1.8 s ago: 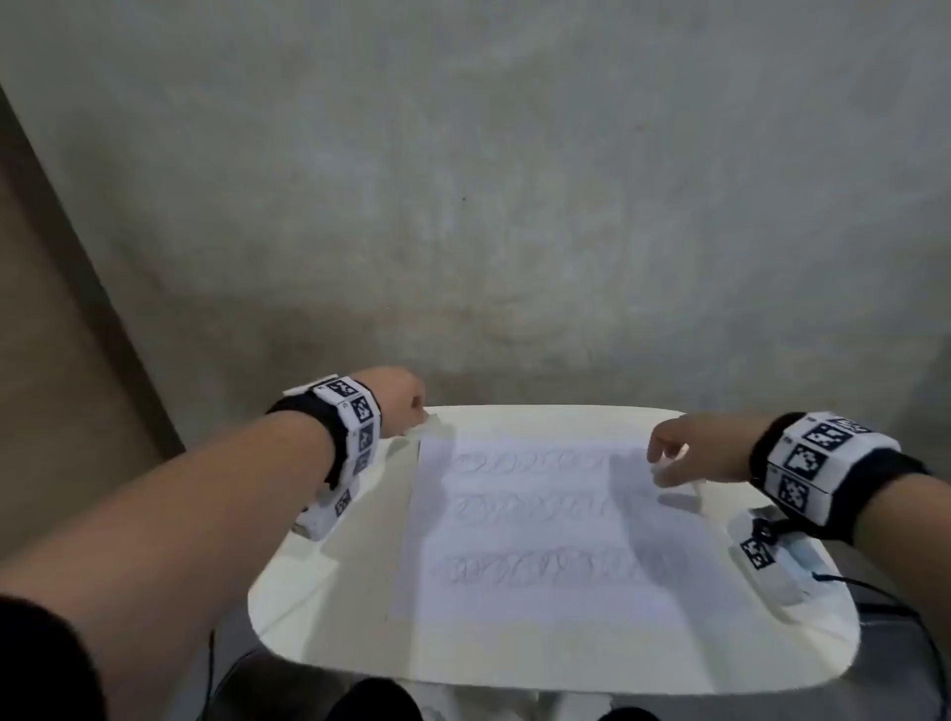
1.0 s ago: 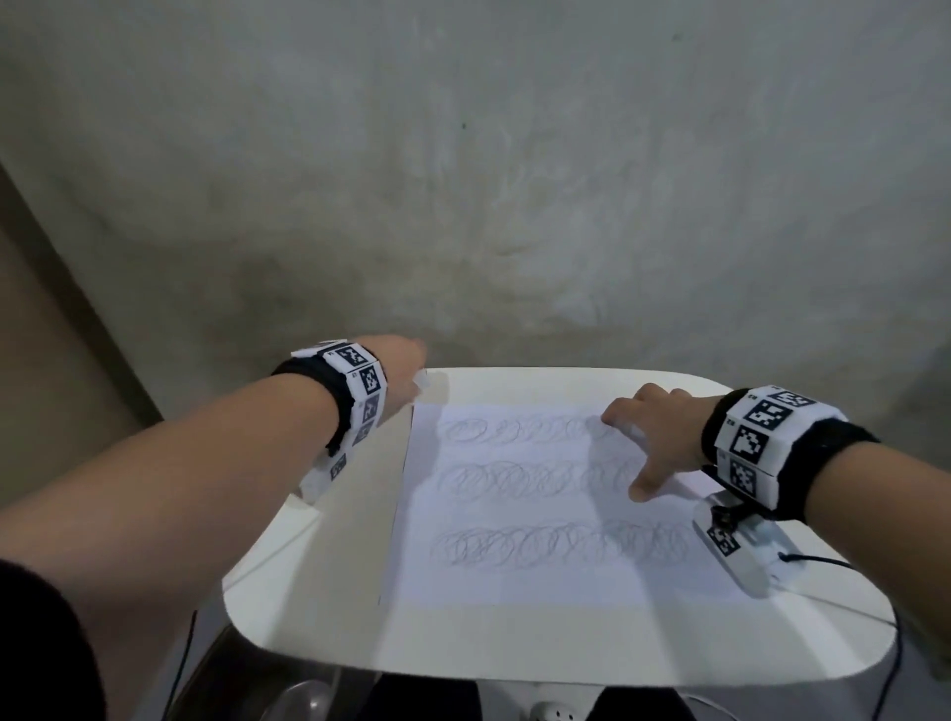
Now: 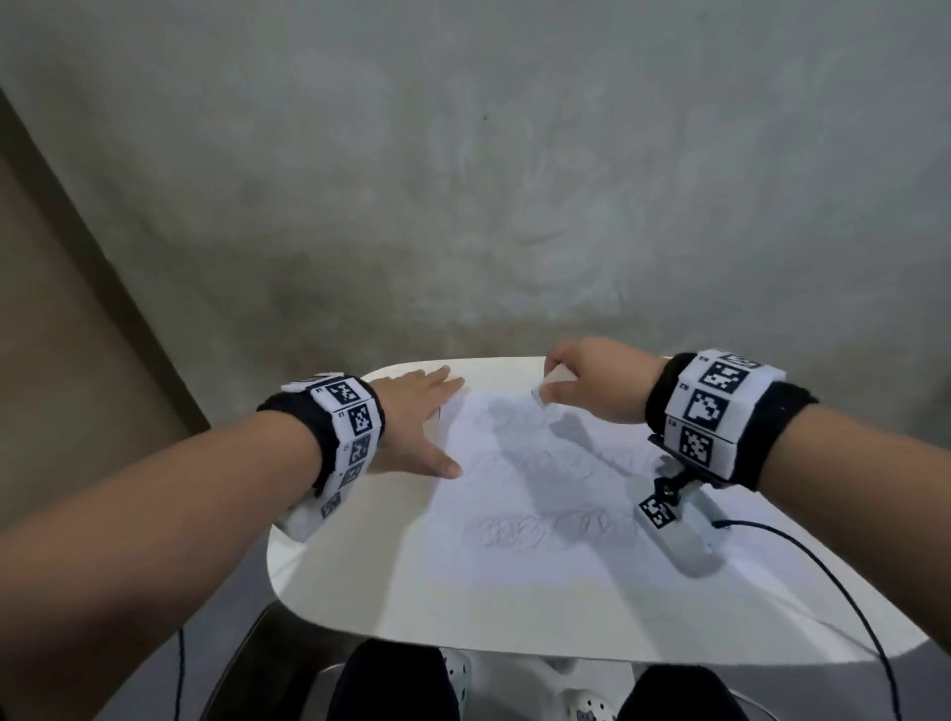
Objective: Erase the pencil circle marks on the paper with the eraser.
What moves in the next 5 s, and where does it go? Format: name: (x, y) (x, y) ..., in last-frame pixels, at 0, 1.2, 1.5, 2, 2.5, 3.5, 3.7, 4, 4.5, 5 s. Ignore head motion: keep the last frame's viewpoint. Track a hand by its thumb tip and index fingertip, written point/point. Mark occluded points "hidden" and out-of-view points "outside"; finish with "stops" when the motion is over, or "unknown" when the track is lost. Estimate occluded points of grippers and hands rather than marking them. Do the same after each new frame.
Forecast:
small white eraser: (539, 395) hidden hidden (481, 405) (491, 398) (505, 405) stops
left hand: (459, 470)/(454, 375) (466, 479)/(459, 416) (466, 479)/(464, 400) (467, 479)/(468, 394) stops
right hand: (536, 387)/(546, 385) (469, 423)/(474, 415) (479, 413)/(480, 417) (482, 412)/(474, 419) (495, 403)/(488, 412) (510, 406)/(510, 399) (516, 408)/(519, 403) (520, 407)/(520, 401) (504, 415)/(500, 406) (515, 408)/(522, 398)

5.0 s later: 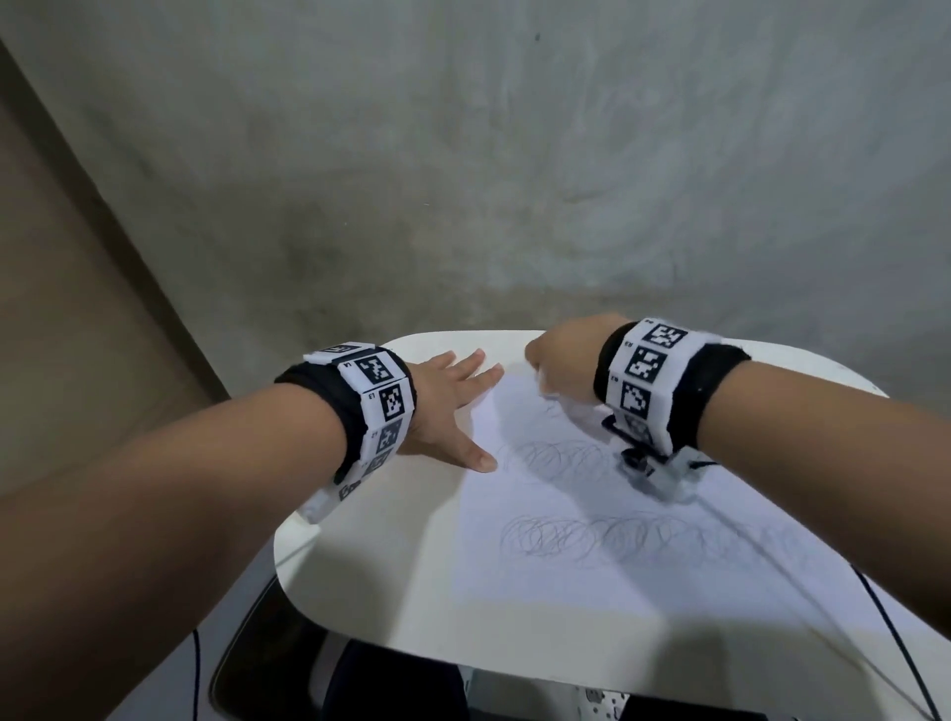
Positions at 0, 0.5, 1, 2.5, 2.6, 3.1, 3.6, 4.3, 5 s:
small white eraser: (545, 391) (558, 387) (561, 387) (598, 326) (602, 327) hidden hidden (530, 413) (529, 416)
white paper with pencil circles: (629, 476) (629, 476) (629, 476) (615, 484) (602, 486) stops
left hand: (490, 469)/(497, 367) (490, 469)/(497, 367) (490, 469)/(497, 365) (480, 464)/(488, 363) (472, 460)/(483, 360) (526, 488)/(515, 380) (527, 489)/(516, 378) stops
right hand: (552, 390)/(559, 379) (563, 382)/(566, 381) (561, 379)/(565, 379) (590, 310)/(589, 324) (593, 318)/(591, 319) (537, 414)/(541, 398) (531, 392)/(542, 394) (544, 408)/(538, 397) (547, 406)/(547, 395)

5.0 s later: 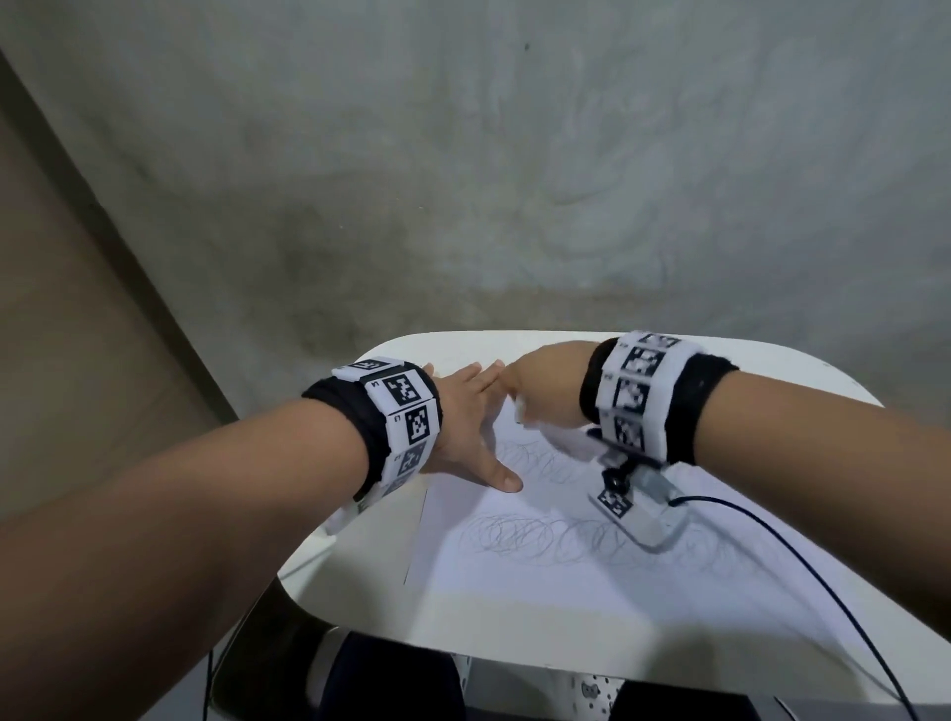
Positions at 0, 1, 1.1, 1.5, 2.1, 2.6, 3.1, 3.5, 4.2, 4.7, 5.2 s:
small white eraser: (522, 413) (542, 418) (570, 387) (559, 413) hidden hidden (599, 346) (550, 386) (545, 384) (562, 380) (570, 382)
left hand: (517, 487)/(510, 370) (516, 485)/(505, 371) (516, 484)/(505, 371) (516, 484)/(505, 371) (516, 485)/(505, 370) (515, 483)/(505, 369) (493, 481)/(481, 368) (533, 499)/(518, 370) stops
right hand: (540, 404)/(539, 393) (558, 412)/(560, 400) (568, 389)/(575, 381) (565, 403)/(571, 399) (572, 403)/(582, 398) (585, 423)/(574, 412) (591, 332)/(593, 340) (550, 371)/(553, 372) (548, 373)/(550, 373) (563, 374)/(579, 380) (573, 377)/(583, 385)

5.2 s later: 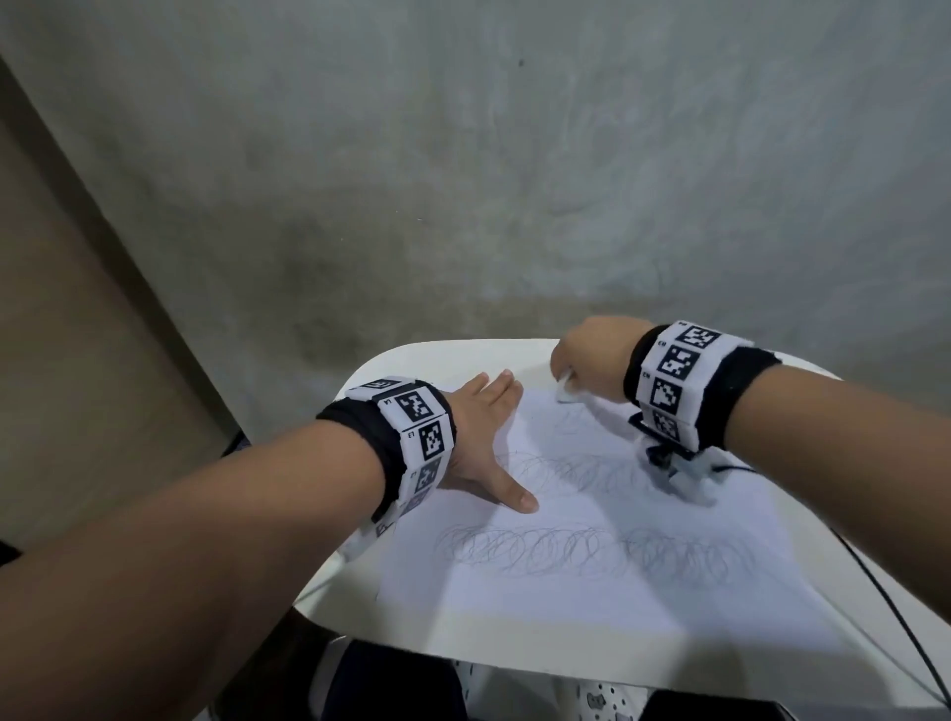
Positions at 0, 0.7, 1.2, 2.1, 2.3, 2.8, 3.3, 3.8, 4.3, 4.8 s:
small white eraser: (568, 389) (551, 428) (546, 433) (582, 406) (584, 406) (581, 419) (571, 422) (555, 426) (547, 430) (607, 377)
white paper with pencil circles: (575, 491) (575, 491) (575, 491) (575, 491) (575, 491) (575, 491) (575, 491) (575, 491) (575, 491) (552, 494)
left hand: (529, 509)/(518, 381) (529, 511)/(518, 381) (531, 510)/(512, 400) (531, 511)/(517, 381) (532, 509)/(518, 380) (531, 509)/(518, 381) (532, 509)/(518, 381) (531, 509)/(518, 381) (533, 508)/(520, 384) (526, 503)/(516, 370)
right hand: (571, 385)/(581, 393) (563, 414)/(577, 412) (557, 410)/(567, 411) (584, 387)/(591, 390) (587, 389)/(597, 396) (578, 399)/(590, 405) (574, 407)/(584, 410) (561, 407)/(569, 406) (550, 417)/(558, 413) (592, 382)/(586, 378)

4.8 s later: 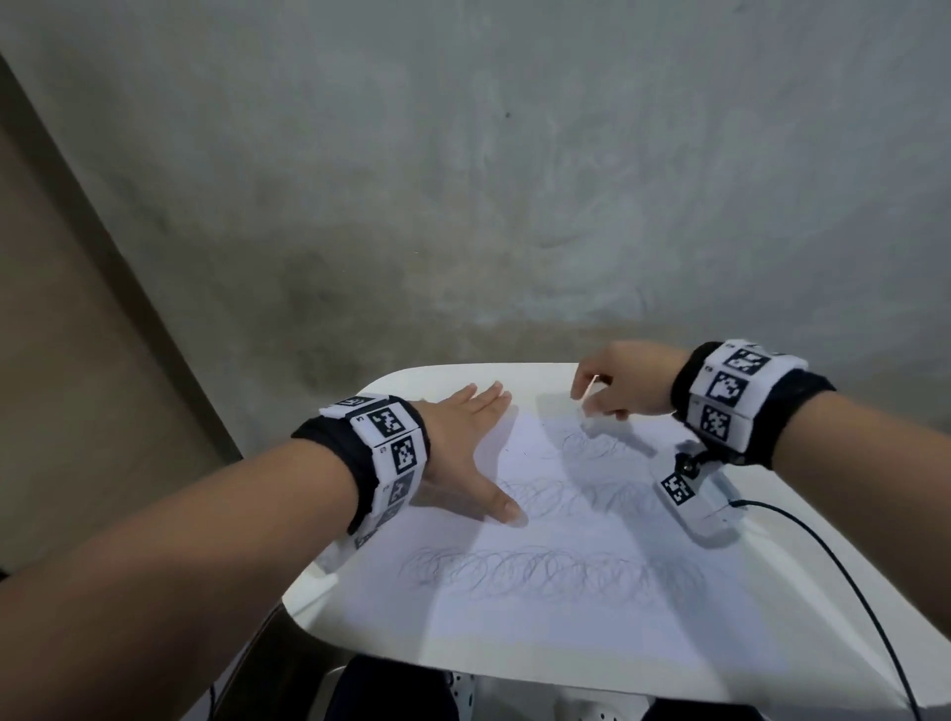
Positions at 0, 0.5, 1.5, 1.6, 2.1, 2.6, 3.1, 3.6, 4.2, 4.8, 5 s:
small white eraser: (593, 398) (564, 414) (545, 446) (563, 424) (567, 427) (571, 433) (560, 443) (558, 439) (570, 415) (549, 425) (563, 420)
left hand: (517, 520)/(507, 393) (535, 534)/(534, 411) (537, 537)/(542, 422) (535, 536)/(536, 409) stops
right hand: (579, 403)/(574, 400) (570, 401)/(565, 405) (558, 435)/(557, 441) (568, 409)/(562, 420) (574, 417)/(561, 420) (579, 422)/(572, 428) (570, 434)/(570, 445) (568, 424)/(567, 430) (575, 407)/(573, 413) (557, 420)/(558, 427) (566, 412)/(570, 415)

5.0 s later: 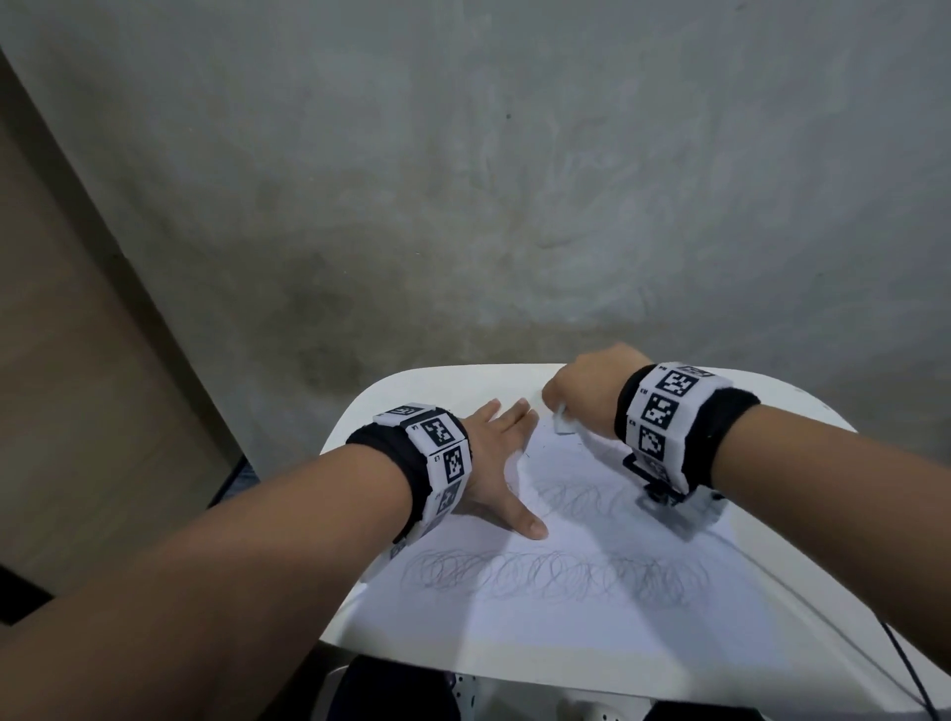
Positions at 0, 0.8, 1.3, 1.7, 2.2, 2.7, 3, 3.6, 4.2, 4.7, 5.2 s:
small white eraser: (565, 421) (582, 424) (580, 437) (580, 431) (588, 432) (602, 421) (605, 416) (599, 430) (592, 444) (613, 408) (614, 421)
left hand: (539, 537)/(538, 409) (539, 536)/(536, 411) (537, 536)/(536, 412) (537, 536)/(535, 412) (538, 536)/(535, 413) (538, 536)/(535, 412) (537, 535)/(534, 412) (538, 537)/(535, 411) (538, 536)/(535, 411) (541, 536)/(534, 410) (592, 528)/(581, 409)
right hand: (567, 413)/(572, 416) (592, 411)/(589, 421) (594, 426)/(593, 429) (591, 417)/(590, 427) (597, 419)/(599, 424) (609, 414)/(614, 420) (619, 402)/(616, 414) (578, 425)/(586, 428) (608, 432)/(605, 440) (628, 398)/(623, 415) (618, 412)/(614, 402)

